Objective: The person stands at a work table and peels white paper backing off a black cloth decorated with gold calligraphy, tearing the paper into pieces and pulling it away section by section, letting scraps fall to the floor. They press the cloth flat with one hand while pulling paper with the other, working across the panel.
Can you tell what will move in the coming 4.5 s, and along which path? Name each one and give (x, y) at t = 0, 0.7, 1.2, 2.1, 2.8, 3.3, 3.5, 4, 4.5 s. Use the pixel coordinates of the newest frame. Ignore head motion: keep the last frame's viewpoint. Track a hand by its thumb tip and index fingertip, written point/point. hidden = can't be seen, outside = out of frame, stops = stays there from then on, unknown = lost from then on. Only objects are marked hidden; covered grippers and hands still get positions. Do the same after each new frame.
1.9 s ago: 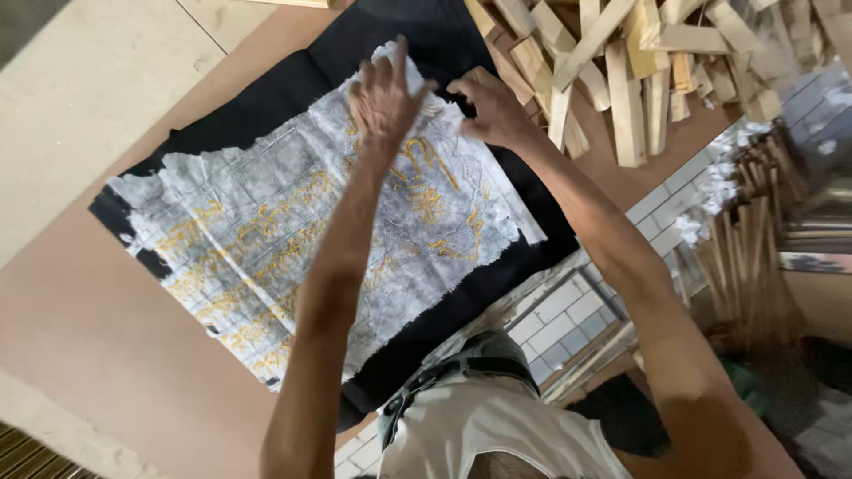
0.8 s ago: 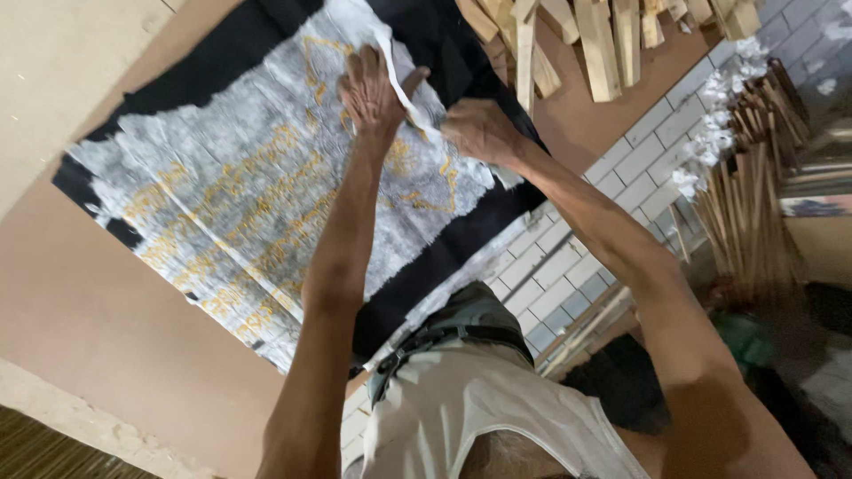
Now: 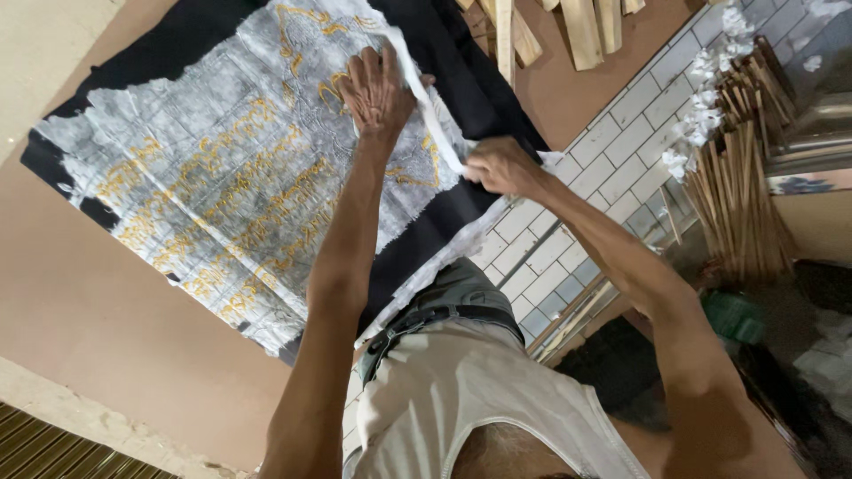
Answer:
long torn white paper strip: (437, 126) (479, 204) (442, 143) (371, 191) (250, 77) (254, 74) (255, 74) (267, 75) (311, 77)
left hand: (435, 76)/(384, 38) (493, 207)/(500, 158) (470, 140)/(448, 92) (379, 191)/(366, 188) (204, 46)/(205, 16) (224, 58)/(208, 10) (241, 35)/(210, 9) (292, 84)/(214, 16) (319, 28)/outside
right hand: (466, 171)/(478, 173) (496, 198)/(495, 199) (467, 160)/(467, 159) (445, 178)/(437, 162) (278, 43)/(262, 16) (323, 58)/(323, 55) (307, 58)/(290, 45) outside outside

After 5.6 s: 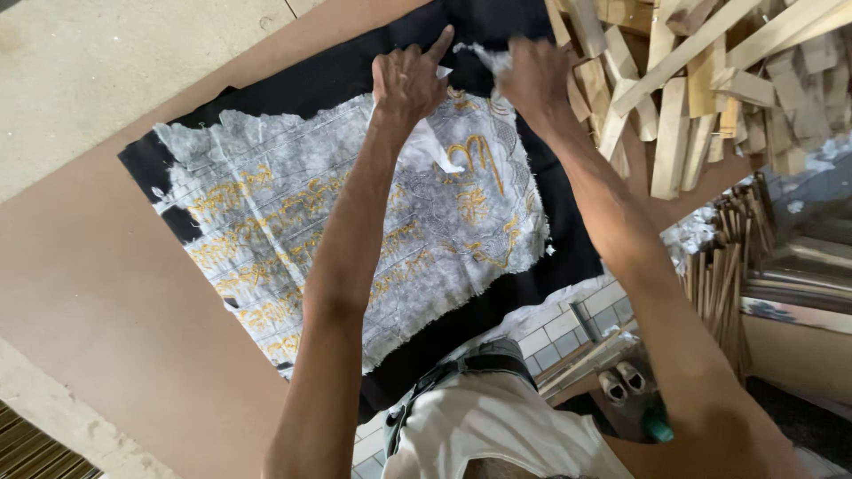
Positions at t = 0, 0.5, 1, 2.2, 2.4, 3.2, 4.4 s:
long torn white paper strip: (429, 126) (429, 134) (452, 177) (474, 281) (475, 279) (490, 278) (463, 270)
crumpled wad of white paper: (499, 64) (506, 110) (544, 248) (527, 210) (563, 176) (594, 220) (532, 255)
left hand: (441, 74)/(450, 20) (473, 113)/(448, 19) (494, 142)/(483, 93) (488, 280)/(475, 250) (489, 280)/(475, 249) (529, 256)/(517, 199) (473, 280)/(468, 259)
right hand: (513, 69)/(517, 56) (506, 116)/(509, 108) (543, 247)/(543, 255) (529, 199)/(527, 201) (578, 157)/(586, 158) (589, 216)/(588, 211) (516, 249)/(522, 231)

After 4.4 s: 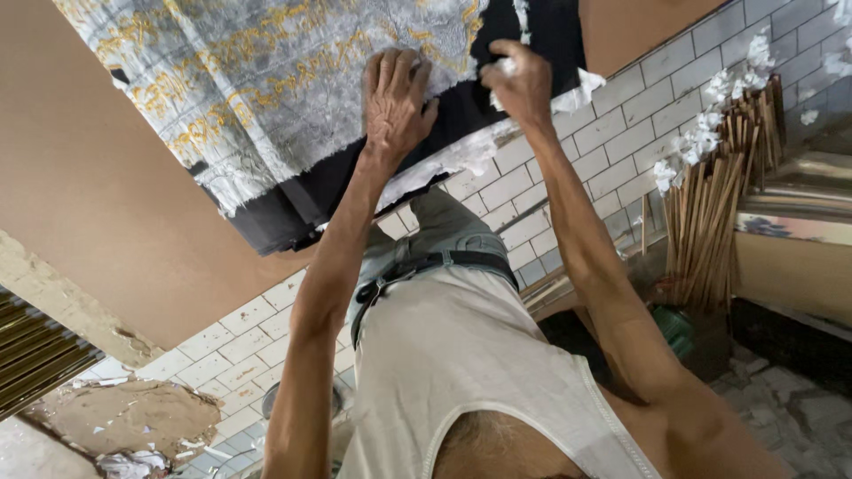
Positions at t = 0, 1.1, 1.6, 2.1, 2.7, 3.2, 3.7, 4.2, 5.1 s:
black cloth with gold calligraphy and white backing: (313, 40) (313, 40) (313, 40) (313, 40) outside outside (305, 2) outside outside
crumpled wad of white paper: (502, 77) (496, 77) (489, 73) (488, 74) (428, 56) (434, 59) (433, 55) (378, 34) (390, 22)
left hand: (432, 103)/(424, 67) (444, 95)/(462, 79) (450, 79)/(431, 63) (402, 57)/(397, 55) (392, 62)/(386, 67) (389, 57)/(335, 19) (334, 59)/(312, 38) (343, 36)/(334, 40) (321, 115)/(324, 108)
right hand: (485, 71)/(493, 47) (489, 61)/(490, 57) (480, 59)/(483, 58) (483, 64)/(484, 60) (410, 51)/(415, 41) (407, 55)/(411, 42) (415, 45)/(423, 39) (362, 32)/(361, 1) (356, 18)/outside

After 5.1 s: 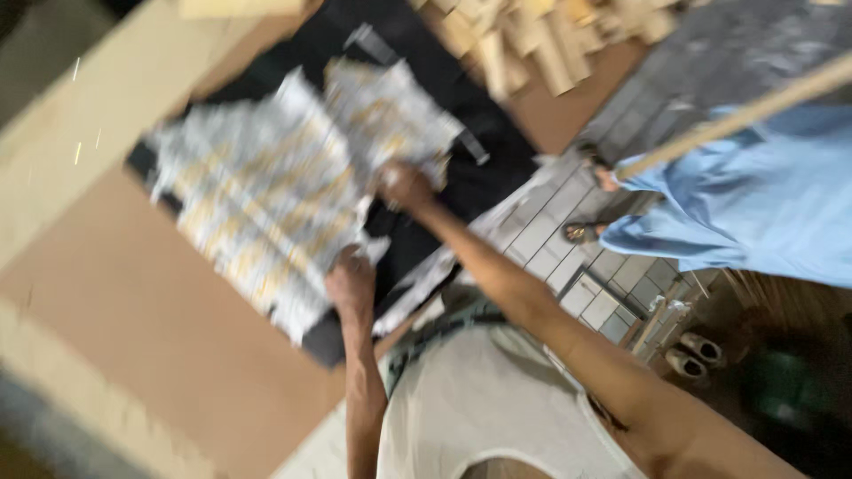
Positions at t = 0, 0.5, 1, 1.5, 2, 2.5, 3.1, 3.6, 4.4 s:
black cloth with gold calligraphy and white backing: (319, 170) (320, 183) (331, 191) (316, 209) stops
long torn white paper strip: hidden hidden hidden hidden hidden hidden hidden (291, 366) (426, 256)
crumpled wad of white paper: (389, 177) (395, 191) (398, 195) (407, 216) (394, 234) (391, 232) (390, 231) (399, 224) (426, 256)
left hand: (355, 253)/(356, 248) (395, 251)/(373, 239) (318, 283)/(308, 298) (367, 261)/(335, 257) (315, 305)/(316, 315) (348, 281)/(344, 287) (333, 291)/(328, 285) (256, 343)/(279, 351) (428, 244)/(416, 236)
right hand: (365, 182)/(375, 166) (379, 194)/(383, 186) (383, 193)/(387, 188) (393, 210)/(400, 207) (383, 230)/(387, 228) (379, 229)/(386, 228) (379, 227)/(385, 225) (383, 214)/(381, 209) (424, 221)/(398, 236)

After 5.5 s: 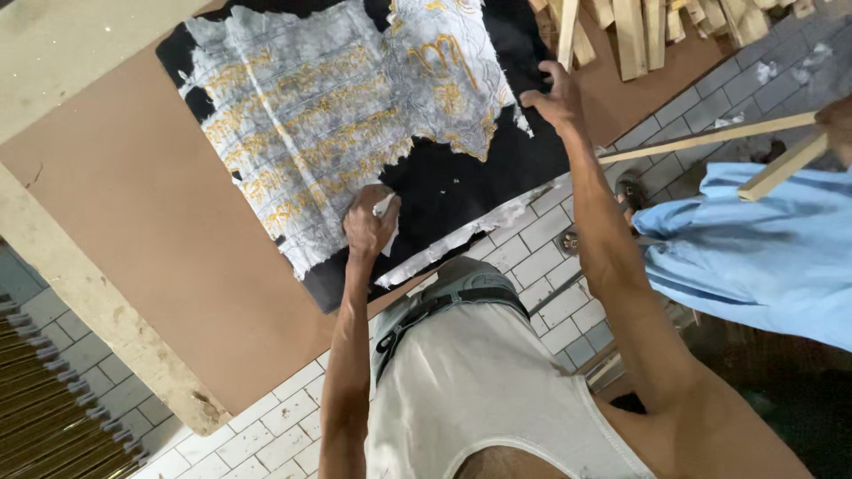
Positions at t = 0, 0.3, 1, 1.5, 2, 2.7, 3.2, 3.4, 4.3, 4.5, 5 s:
black cloth with gold calligraphy and white backing: (366, 117) (367, 110) (358, 88) (363, 106) (340, 83) (369, 116) (351, 93) (345, 89) (357, 90) stops
long torn white paper strip: (385, 213) (346, 195) (326, 176) (301, 136) (300, 142) (302, 139) (307, 145) (312, 130) (348, 31) (337, 31) (342, 35)
small white paper scrap: hidden hidden hidden hidden hidden hidden hidden hidden (374, 58) (383, 10) (362, 42)
left hand: (395, 198)/(388, 192) (355, 181)/(348, 174) (333, 172)/(319, 166) (307, 129)/(296, 125) (304, 132)/(295, 128) (308, 136)/(298, 131) (313, 137)/(300, 130) (317, 127)/(303, 124) (346, 40)/outside (342, 35)/outside (328, 39)/outside
right hand: (518, 80)/(538, 46) (522, 34)/(530, 11) outside (464, 28)/(496, 22) outside (515, 93)/(536, 59) outside outside (383, 71)/(394, 74) (376, 34)/(383, 27) (364, 48)/(376, 49)

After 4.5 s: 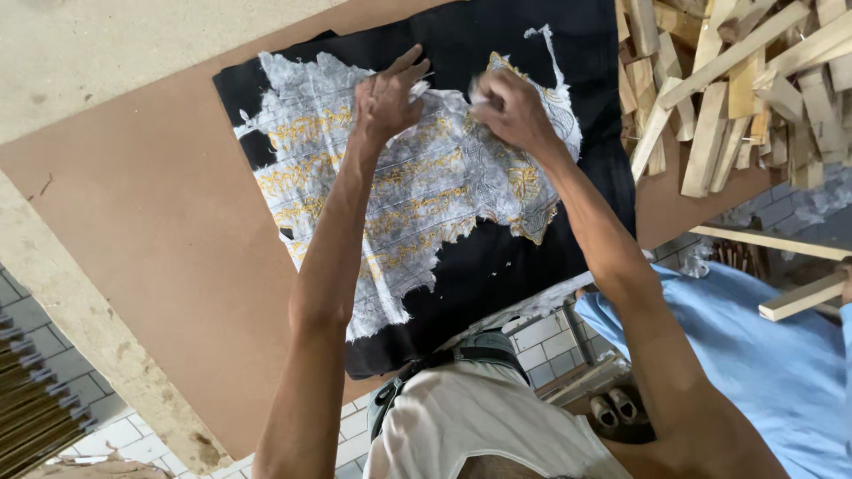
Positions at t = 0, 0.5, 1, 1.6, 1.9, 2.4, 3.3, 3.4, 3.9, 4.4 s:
long torn white paper strip: (418, 90) (421, 93) (397, 90) (378, 153) (381, 158) (378, 153) (286, 136) (284, 136) (287, 135) (319, 133)
small white paper scrap: (479, 93) (442, 108) (595, 59) hidden hidden hidden outside stops
ragged white paper scrap: hidden hidden (311, 74) (311, 74) (311, 74) (311, 74) (291, 70) outside outside outside
left hand: (423, 95)/(431, 49) (405, 93)/(430, 54) (400, 92)/(406, 55) (386, 157)/(367, 129) (396, 153)/(356, 109) (403, 153)/(342, 99) (296, 122)/(244, 94) (297, 124)/(243, 90) (303, 124)/(246, 87) (353, 125)/(288, 80)
right hand: (462, 110)/(469, 99) (440, 109)/(451, 111) (601, 72)/(600, 69) (396, 99)/(411, 94) (376, 102)/(410, 106) (528, 47)/(534, 49) (304, 77)/(266, 50) (303, 93)/(274, 73) (342, 78)/(351, 75) (359, 76)/(359, 81)

